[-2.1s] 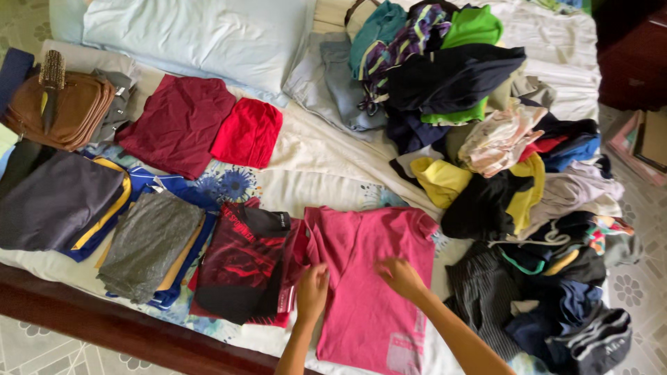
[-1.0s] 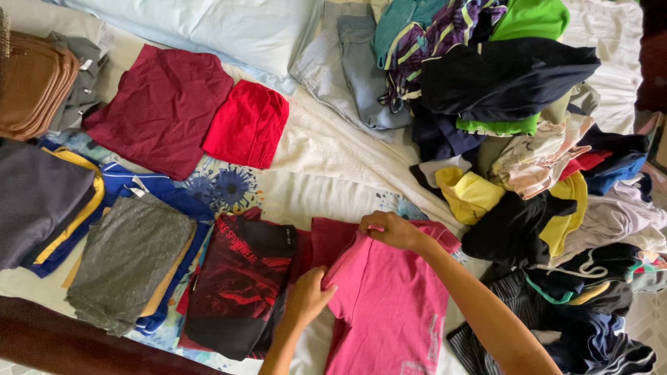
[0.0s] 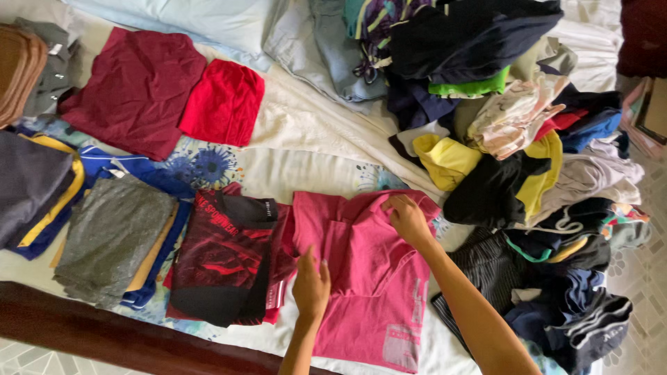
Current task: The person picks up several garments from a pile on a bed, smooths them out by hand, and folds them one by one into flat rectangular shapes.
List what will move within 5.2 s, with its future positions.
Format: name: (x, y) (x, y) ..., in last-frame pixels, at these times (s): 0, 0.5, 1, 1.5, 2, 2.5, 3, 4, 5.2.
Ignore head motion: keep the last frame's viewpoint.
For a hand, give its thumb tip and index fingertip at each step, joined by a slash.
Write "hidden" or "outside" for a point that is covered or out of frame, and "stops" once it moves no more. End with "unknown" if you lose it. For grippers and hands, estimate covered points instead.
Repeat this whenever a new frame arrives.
pink printed T-shirt: (370, 279) (360, 271) (370, 271) (389, 276) (394, 271) (395, 274) (399, 234) (397, 225) (325, 228)
left hand: (327, 260)/(320, 245) (313, 251)/(307, 245) (315, 273)/(308, 269) (372, 303)/(377, 274) (376, 255)/(380, 222) (342, 283)/(364, 275) (343, 239)/(341, 237) (374, 222)/(369, 194) (306, 250)/(297, 227)
right hand: (395, 213)/(387, 208) (311, 208)/(311, 200) (345, 199)/(339, 193) (419, 242)/(421, 228) (396, 266)/(401, 237) (431, 315)/(412, 301) (453, 272)/(432, 257) (407, 242)/(424, 221) (380, 205)/(369, 198)

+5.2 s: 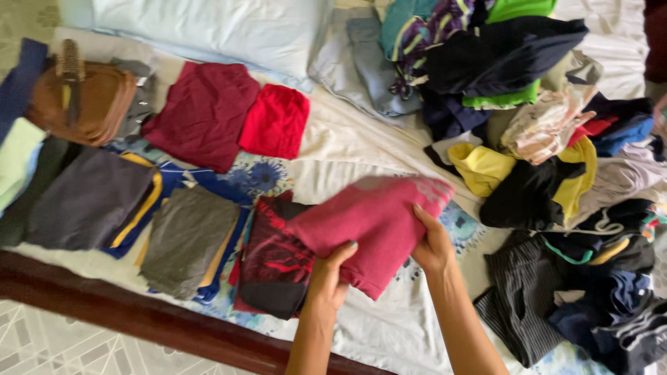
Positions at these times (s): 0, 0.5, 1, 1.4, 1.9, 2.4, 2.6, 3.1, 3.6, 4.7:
pink printed T-shirt: (370, 229) (264, 253) (266, 257) (277, 265) (298, 234) stops
black T-shirt with logo: (526, 196) (526, 196) (526, 196) (526, 196) (526, 196) (508, 204) (474, 245) (542, 240) (608, 213) (651, 316)
left hand: (354, 249)/(343, 230) (265, 288)/(257, 275) (267, 299)/(262, 285) (311, 309)/(309, 303) (394, 293)/(396, 285) (448, 302)/(447, 294) (459, 297)/(445, 284) (553, 238)/(565, 225) outside outside
right hand: (417, 208)/(406, 202) (306, 233)/(300, 230) (309, 244)/(306, 241) (323, 267)/(323, 263) (503, 241)/(512, 227) (516, 254)/(520, 245) (501, 294)/(503, 284) outside outside outside

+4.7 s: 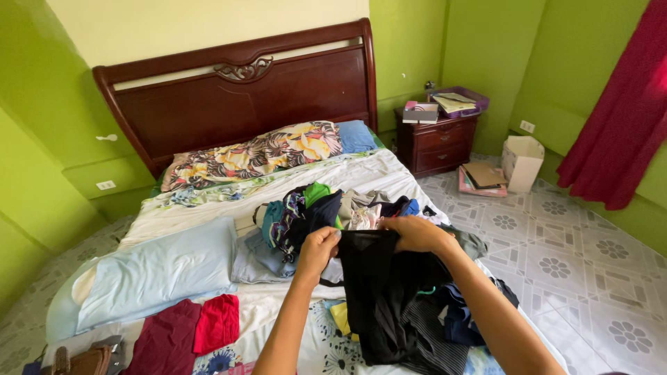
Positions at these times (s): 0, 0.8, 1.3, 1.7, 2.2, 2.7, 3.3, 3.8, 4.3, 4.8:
black T-shirt with logo: (380, 292) (350, 311) (385, 292) (393, 279) (408, 271) (420, 260) (411, 254) (388, 259) (386, 244) (398, 270)
left hand: (340, 233)/(345, 238) (334, 254)/(319, 224) (365, 220)/(373, 210) (372, 229)/(378, 225) (396, 207)/(393, 202) (401, 232)/(407, 241) (362, 181)/(380, 185) (387, 188)/(376, 181) (350, 281)/(329, 272) (380, 191)/(388, 200)
right hand: (394, 249)/(377, 230) (380, 268)/(375, 269) (384, 259)/(386, 239) (404, 255)/(395, 240) (419, 249)/(411, 245) (422, 203)/(408, 208) (437, 212)/(432, 208) (377, 264)/(367, 273) (459, 150)/(449, 141) (429, 183)/(423, 186)

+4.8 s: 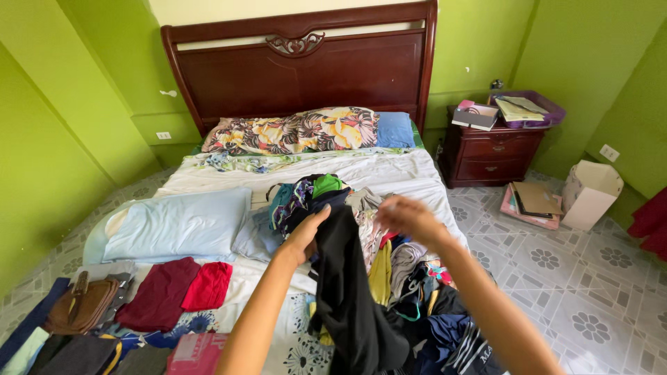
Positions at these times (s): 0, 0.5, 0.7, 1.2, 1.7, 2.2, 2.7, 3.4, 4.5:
black T-shirt with logo: (349, 292) (346, 288) (346, 264) (367, 238) (360, 220) (317, 291) (248, 266) (244, 233) (304, 264)
left hand: (330, 208)/(343, 217) (327, 213)/(329, 211) (315, 222)/(315, 220) (370, 164)/(364, 157) (341, 132)/(339, 130) (314, 238)/(319, 200) (178, 151)/(187, 149) (109, 200)/(107, 195) (260, 270)/(268, 273)
right hand: (391, 209)/(385, 209) (343, 249)/(333, 249) (380, 186)/(374, 180) (396, 177)/(403, 160) (423, 277)/(409, 295) (322, 224)/(318, 222) (311, 308)/(313, 297) (388, 162)/(391, 157) (349, 286)/(347, 284)

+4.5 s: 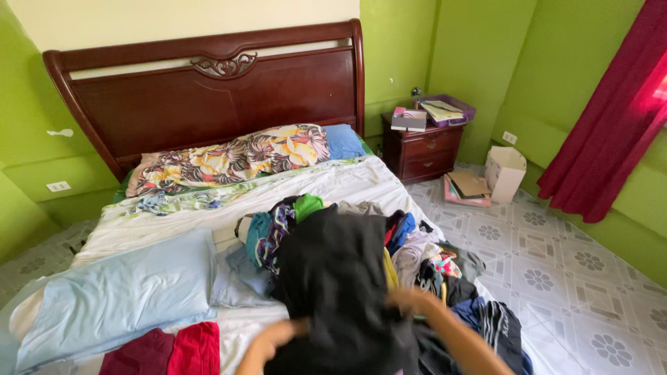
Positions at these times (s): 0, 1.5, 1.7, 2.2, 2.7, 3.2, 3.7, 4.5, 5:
black T-shirt with logo: (336, 286) (345, 262) (341, 287) (340, 260) (332, 272) (339, 344) (319, 350) outside outside
left hand: (294, 306)/(297, 307) (185, 251)/(179, 241) (243, 233)/(235, 219) (337, 198)/(336, 190) (260, 226)/(256, 218) (268, 301)/(266, 293) outside outside outside
right hand: (388, 297)/(381, 296) (493, 199)/(484, 187) (474, 192)/(465, 191) (362, 226)/(356, 217) (407, 224)/(404, 216) (382, 268)/(373, 251) outside/(390, 367) outside outside

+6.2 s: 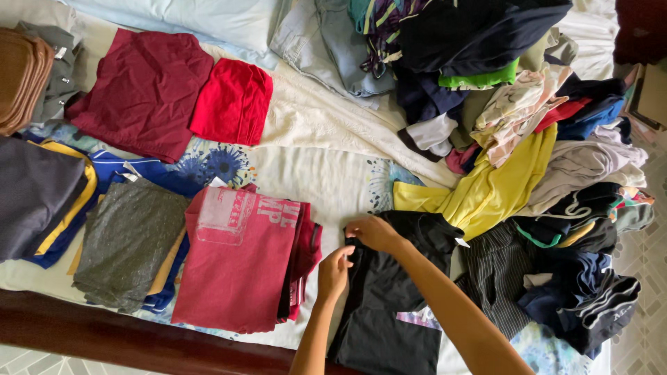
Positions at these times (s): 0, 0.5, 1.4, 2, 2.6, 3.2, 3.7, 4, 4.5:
black T-shirt with logo: (394, 292) (392, 291) (392, 291) (389, 295) (388, 297) (417, 295) (415, 296) (418, 261) (424, 257)
left hand: (343, 257)/(350, 247) (350, 253)/(351, 241) (329, 252)/(329, 250) (337, 266)/(333, 247) (327, 282)/(318, 279) (391, 316)/(411, 302) (362, 314)/(391, 318) (380, 265)/(379, 264) (399, 258)/(375, 242)
right hand: (355, 231)/(352, 231) (377, 248)/(378, 250) (358, 243)/(352, 237) (326, 258)/(327, 252) (359, 230)/(361, 226) (451, 275)/(439, 266) (461, 351)/(438, 340) (468, 283)/(458, 279) (462, 281)/(476, 272)

